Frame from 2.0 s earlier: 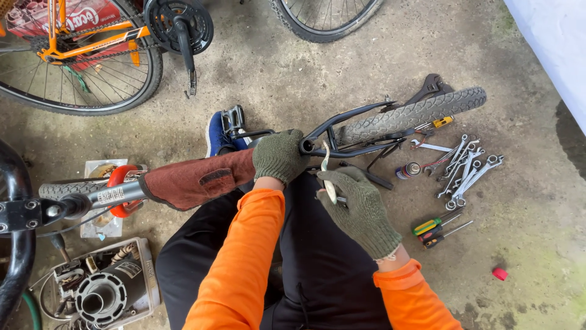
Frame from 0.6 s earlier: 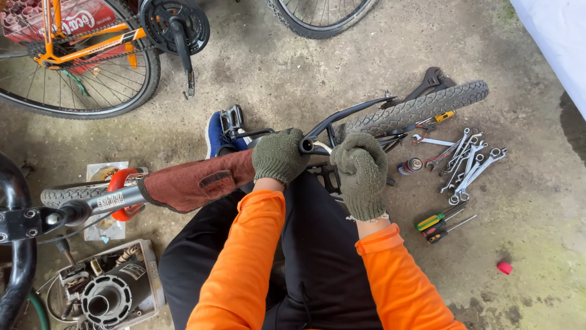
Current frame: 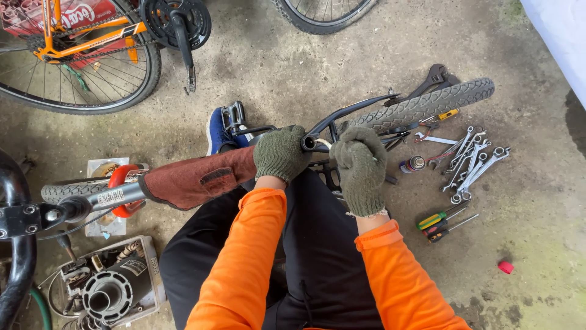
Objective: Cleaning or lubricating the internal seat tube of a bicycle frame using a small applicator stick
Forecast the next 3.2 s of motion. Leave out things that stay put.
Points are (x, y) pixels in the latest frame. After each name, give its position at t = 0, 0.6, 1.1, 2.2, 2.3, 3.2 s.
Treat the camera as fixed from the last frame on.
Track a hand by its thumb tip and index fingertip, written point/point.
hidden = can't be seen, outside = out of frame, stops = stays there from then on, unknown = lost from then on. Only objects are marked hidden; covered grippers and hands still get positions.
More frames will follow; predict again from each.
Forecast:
white and green toothbrush: (327, 145) (327, 146) (321, 146) (320, 149) (323, 150) (311, 155)
right hand: (349, 147)/(348, 140) (348, 149)/(343, 140) (327, 151)/(317, 144) (325, 143)/(318, 132) (324, 143)/(318, 131) (323, 159)/(312, 153)

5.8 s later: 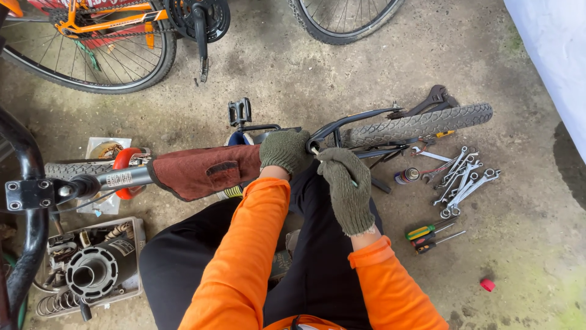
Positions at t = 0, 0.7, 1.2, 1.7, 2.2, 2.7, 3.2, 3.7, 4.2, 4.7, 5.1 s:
white and green toothbrush: (319, 156) (317, 149) (320, 157) (327, 171) (327, 179) (319, 178) (316, 178) (317, 176) (316, 174) (327, 167) (324, 160)
right hand: (329, 162)/(317, 150) (328, 142)/(314, 136) (325, 168)/(314, 160) (341, 195)/(341, 177) (338, 212)/(335, 190) (323, 214)/(326, 189) (309, 198)/(316, 193) (319, 200)/(321, 190) (323, 206)/(320, 182) (329, 191)/(326, 190) (327, 183)/(323, 179)

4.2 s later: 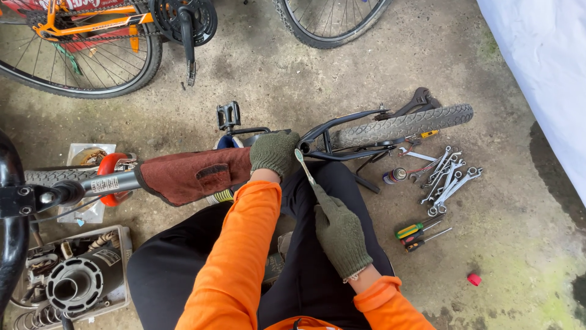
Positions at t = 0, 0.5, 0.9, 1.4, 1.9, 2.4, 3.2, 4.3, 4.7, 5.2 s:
white and green toothbrush: (309, 176) (320, 169) (317, 162) (320, 170) (328, 167) (327, 166) (323, 168) (318, 163) stops
right hand: (317, 207)/(313, 183) (323, 192)/(319, 192) (320, 184)/(316, 181) (323, 187)/(319, 176) (332, 201)/(335, 181) (331, 202)/(333, 182) (329, 201)/(330, 180) (322, 187)/(323, 171) (324, 187)/(324, 172) (315, 187)/(315, 187)

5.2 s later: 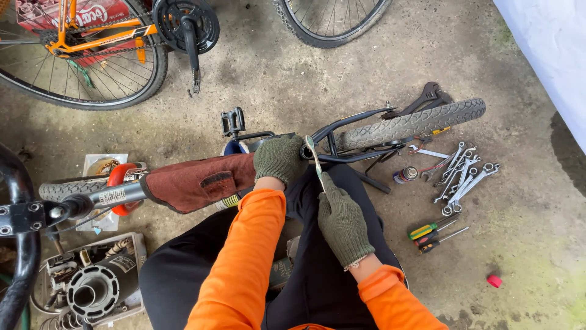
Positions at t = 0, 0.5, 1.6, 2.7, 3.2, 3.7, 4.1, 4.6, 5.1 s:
white and green toothbrush: (319, 167) (317, 162) (321, 166) (324, 177) (323, 180) (322, 179) (319, 169) (318, 180) (329, 159)
right hand: (319, 190)/(320, 190) (319, 185)/(321, 185) (324, 194)/(325, 185) (326, 205)/(328, 190) (326, 207)/(328, 195) (324, 205)/(328, 191) (320, 197)/(323, 187) (325, 210)/(324, 188) (330, 165)/(327, 146)

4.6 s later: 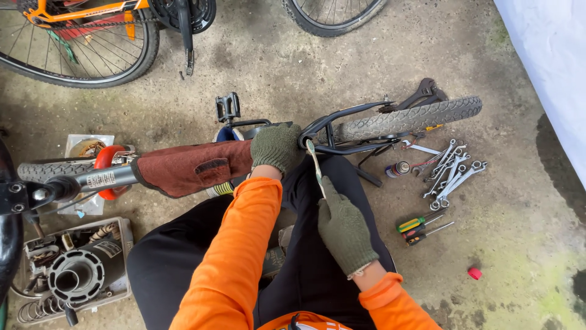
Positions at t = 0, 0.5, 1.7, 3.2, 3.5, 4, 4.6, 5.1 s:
white and green toothbrush: (318, 171) (331, 149) (308, 147) (310, 167) (323, 160) (318, 148) (324, 151) (325, 156)
right hand: (324, 201)/(323, 179) (332, 156)/(330, 136) (313, 149)/(305, 142) (300, 201)/(283, 191) (330, 167)/(342, 129) (316, 140)/(309, 134) (335, 141)/(323, 135) (333, 153)/(322, 145)

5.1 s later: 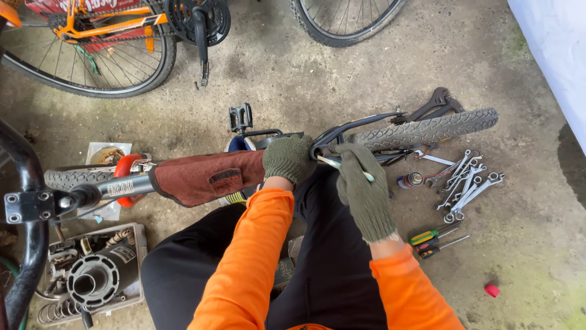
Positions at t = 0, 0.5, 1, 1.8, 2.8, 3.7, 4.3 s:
white and green toothbrush: (339, 166) (343, 167) (342, 158) (338, 172) (338, 168) (346, 167) (355, 163)
right hand: (347, 163)/(336, 156) (351, 164)/(342, 156) (350, 150)/(341, 142) (344, 176)/(335, 169) (353, 164)/(348, 151) (380, 165)/(373, 157) (373, 162)/(370, 150)

